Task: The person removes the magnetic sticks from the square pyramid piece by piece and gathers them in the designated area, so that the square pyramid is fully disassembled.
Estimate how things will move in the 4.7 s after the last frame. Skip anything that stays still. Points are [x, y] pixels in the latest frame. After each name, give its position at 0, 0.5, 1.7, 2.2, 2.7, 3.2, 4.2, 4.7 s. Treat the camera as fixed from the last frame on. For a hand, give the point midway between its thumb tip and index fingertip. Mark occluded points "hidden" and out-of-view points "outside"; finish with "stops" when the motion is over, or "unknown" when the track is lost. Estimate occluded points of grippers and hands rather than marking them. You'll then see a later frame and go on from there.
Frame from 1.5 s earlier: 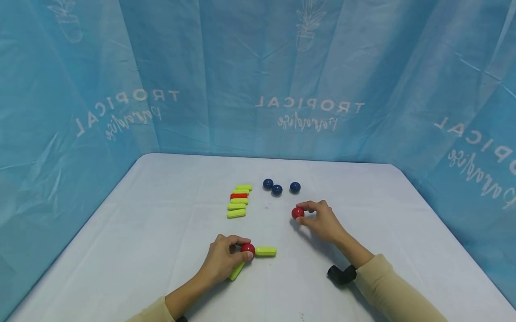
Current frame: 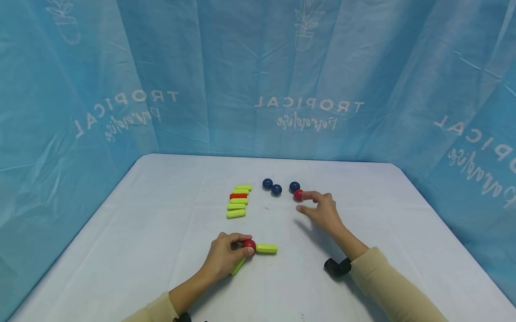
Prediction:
yellow-green magnetic stick: [267, 249] [268, 251] [276, 249] [259, 226] [239, 220] stops
right hand: [292, 202] [267, 248] [271, 248] [256, 225] [237, 219] [236, 219] [239, 212] [259, 218]

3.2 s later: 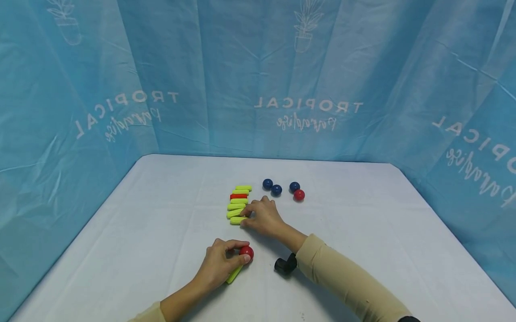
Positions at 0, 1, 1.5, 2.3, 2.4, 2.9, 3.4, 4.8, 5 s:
red magnetic ball: [247, 254] [249, 253] [255, 251] [257, 252] [256, 251] [262, 251] [267, 252] [278, 236] [281, 215]
yellow-green magnetic stick: [235, 273] [236, 272] [242, 268] [243, 264] [242, 263] [244, 254] [249, 254] stops
left hand: [245, 250] [247, 249] [253, 248] [239, 260] [239, 260] [244, 253] [250, 252] stops
right hand: [236, 219] [239, 212] [260, 218] [275, 235] [275, 235] [268, 241] [260, 247] [270, 234] [274, 215]

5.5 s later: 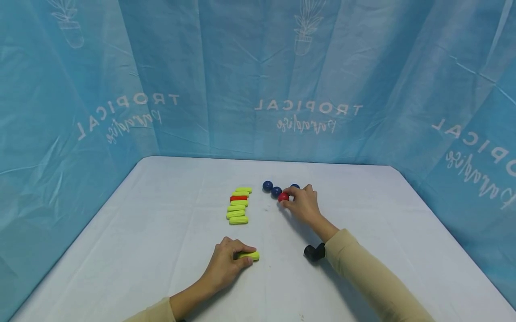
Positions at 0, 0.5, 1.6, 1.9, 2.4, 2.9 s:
yellow-green magnetic stick: [248, 257] [248, 257] [249, 256] [248, 256] [240, 228] hidden
left hand: [249, 255] [249, 255] [250, 254] [249, 253] [241, 228] unknown
right hand: [277, 197] [277, 196] [288, 247] [293, 272] [294, 278] unknown

